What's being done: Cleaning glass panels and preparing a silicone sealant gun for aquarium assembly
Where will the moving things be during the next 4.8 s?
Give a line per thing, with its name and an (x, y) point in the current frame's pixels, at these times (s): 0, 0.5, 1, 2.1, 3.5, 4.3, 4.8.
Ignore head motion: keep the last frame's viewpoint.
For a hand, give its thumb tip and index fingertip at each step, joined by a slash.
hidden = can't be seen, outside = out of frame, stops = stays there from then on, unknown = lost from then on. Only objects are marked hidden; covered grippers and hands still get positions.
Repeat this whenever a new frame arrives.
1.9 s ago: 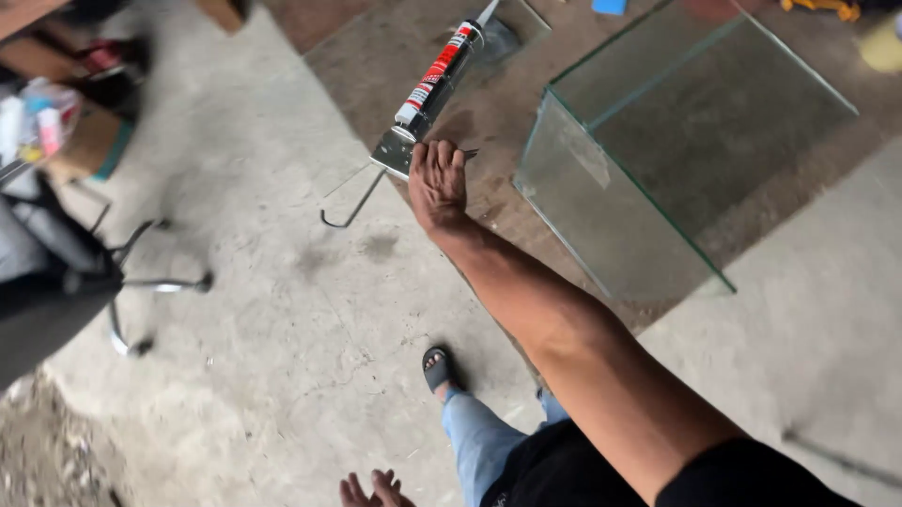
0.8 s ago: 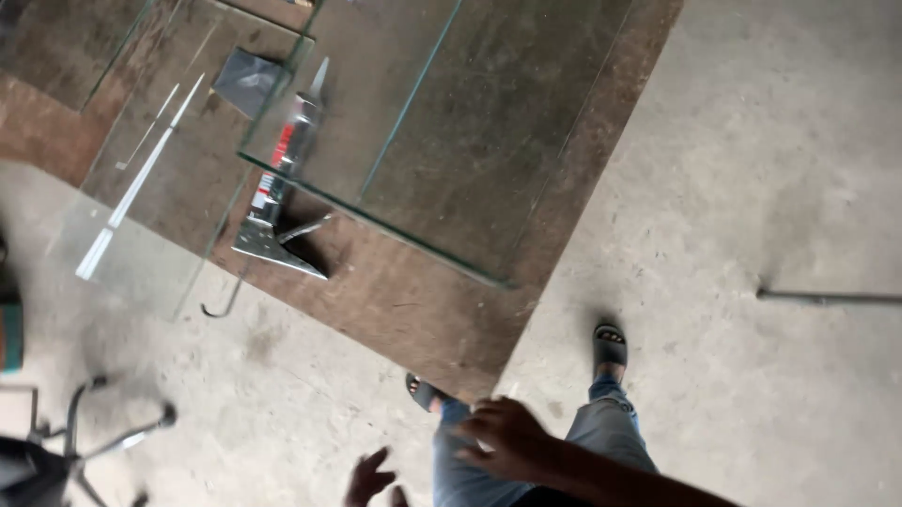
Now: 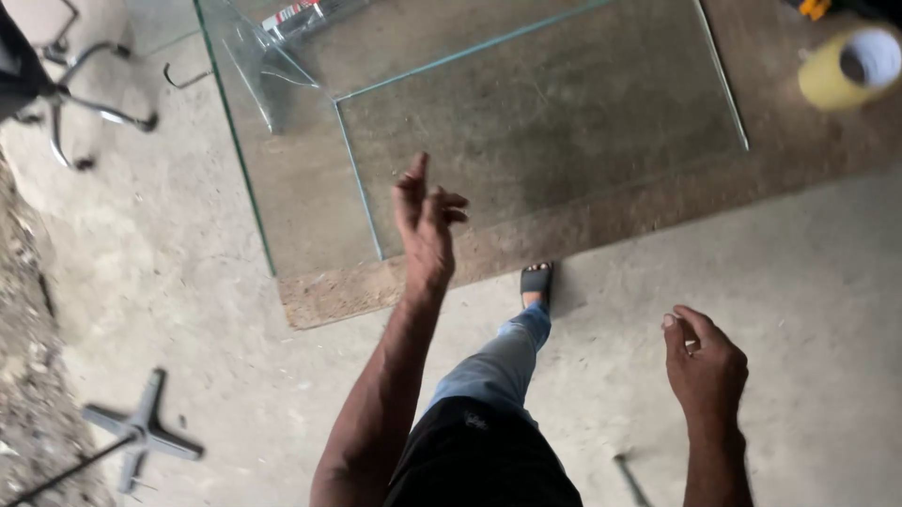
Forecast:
left hand: (434, 189)/(425, 175) (371, 127)/(359, 121) (361, 124)/(354, 117) (415, 105)/(404, 96) (456, 119)/(462, 88) (399, 117)/(407, 99) (390, 143)/(365, 119)
right hand: (672, 324)/(676, 313) (733, 277)/(728, 284) (755, 249)/(753, 256) (768, 252)/(760, 254) (750, 256)/(744, 262) (693, 277)/(692, 280) (688, 275)/(688, 280)

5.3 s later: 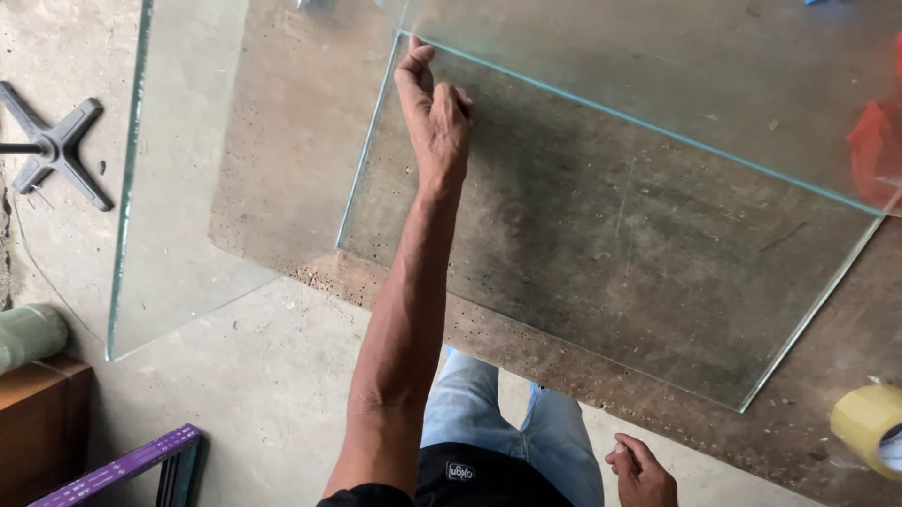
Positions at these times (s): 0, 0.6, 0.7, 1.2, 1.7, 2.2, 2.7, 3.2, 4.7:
left hand: (454, 97)/(439, 56) (557, 135)/(545, 96) (587, 153)/(573, 116) (702, 438)/(739, 409) (557, 409)/(527, 360) (455, 349)/(414, 324) (415, 309)/(385, 313) (419, 309)/(388, 312) (408, 314)/(380, 317)
right hand: (621, 443)/(614, 439) (653, 455)/(646, 450) (658, 460)/(651, 453) (669, 457)/(667, 453) (725, 460)/(724, 442) (653, 409)/(659, 380) (462, 149)/(446, 99) (422, 105)/(403, 51) (617, 194)/(606, 137)

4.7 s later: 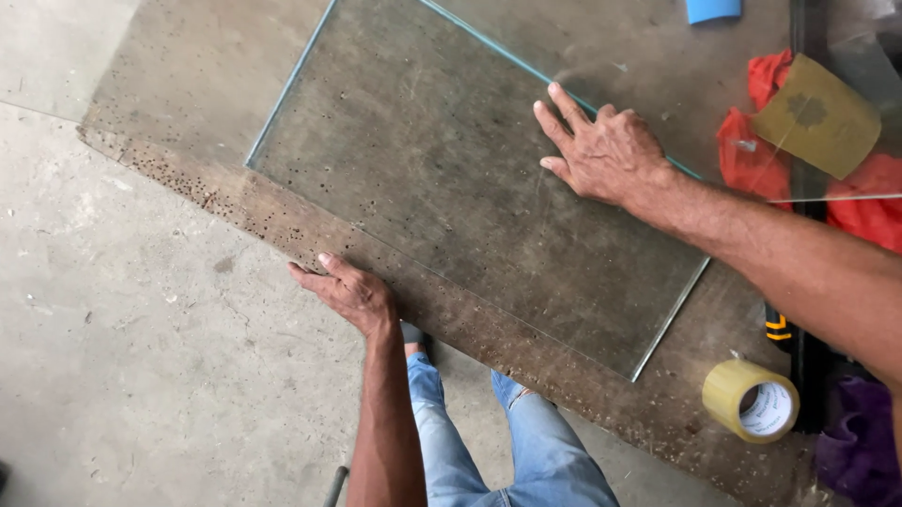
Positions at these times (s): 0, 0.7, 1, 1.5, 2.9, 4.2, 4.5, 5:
left hand: (322, 258)/(288, 266) (302, 257)/(278, 261) (304, 261)/(266, 258) (308, 245)/(273, 260) (68, 145)/(55, 127) (177, 111)/(188, 83) (151, 110)/(120, 34) (155, 186)/(172, 198)
right hand: (546, 161)/(541, 102) (668, 242)/(669, 187) (705, 263)/(713, 213) (809, 396)/(819, 353) (403, 328)/(423, 297) (353, 5)/outside (363, 141)/(395, 111) (458, 465)/(493, 475)

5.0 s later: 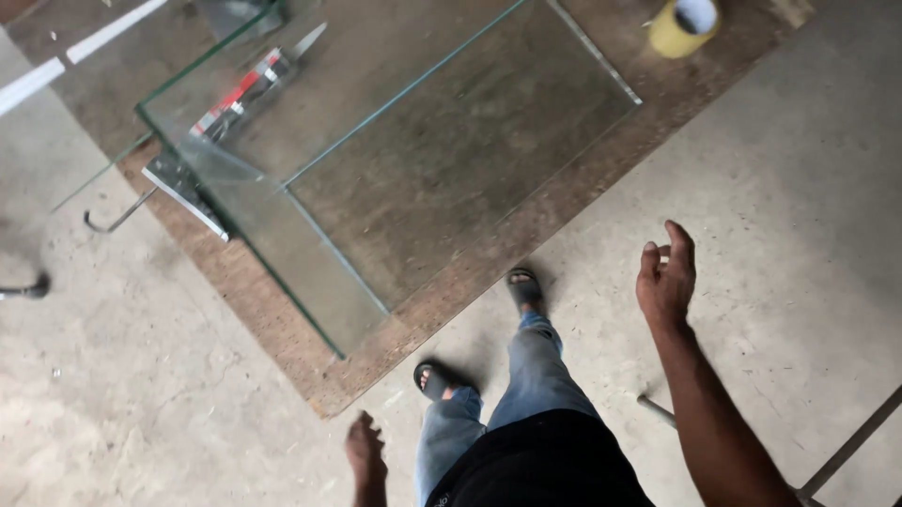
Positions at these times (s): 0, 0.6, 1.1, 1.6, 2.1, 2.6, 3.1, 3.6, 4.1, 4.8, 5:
purple cloth: outside outside outside outside outside outside outside (737, 22) (605, 130) (575, 179) (557, 170)
left hand: (361, 413)/(372, 410) (717, 171)/(679, 164) (832, 5)/(761, 13) outside outside outside outside (774, 18)/(737, 23) (630, 161)/(597, 164) (573, 167)/(542, 170) (573, 181)/(521, 172)
right hand: (652, 245)/(669, 222) (777, 48)/(790, 24) outside outside outside outside outside outside (630, 58)/(592, 58) (584, 171)/(556, 158) (554, 162)/(530, 153)

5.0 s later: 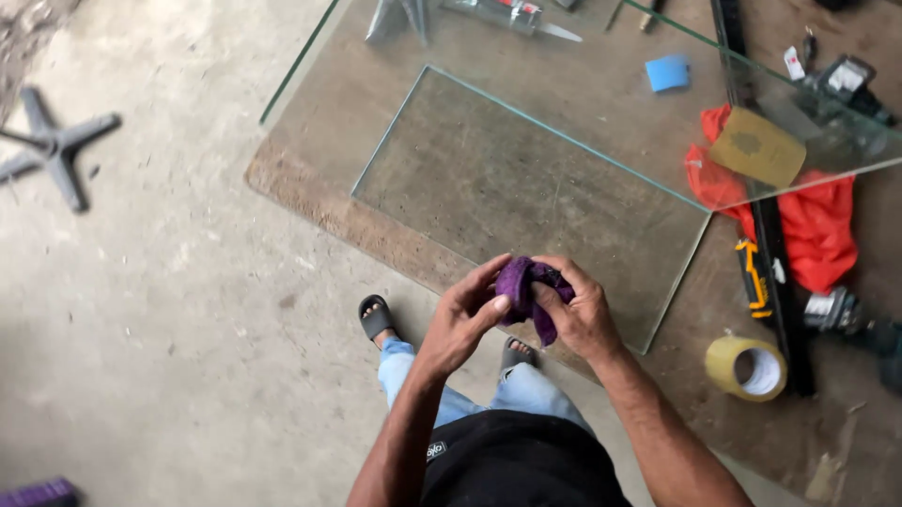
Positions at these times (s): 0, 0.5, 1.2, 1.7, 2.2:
purple cloth: (527, 293) (459, 296) (557, 217) (424, 137) (420, 124)
left hand: (509, 300)/(504, 252) (206, 166)/(237, 168) outside outside (408, 3)/(429, 25)
right hand: (530, 284)/(530, 258) (478, 266)/(487, 255) (579, 201)/(574, 207) (432, 96)/(433, 111) (421, 68)/(424, 77)

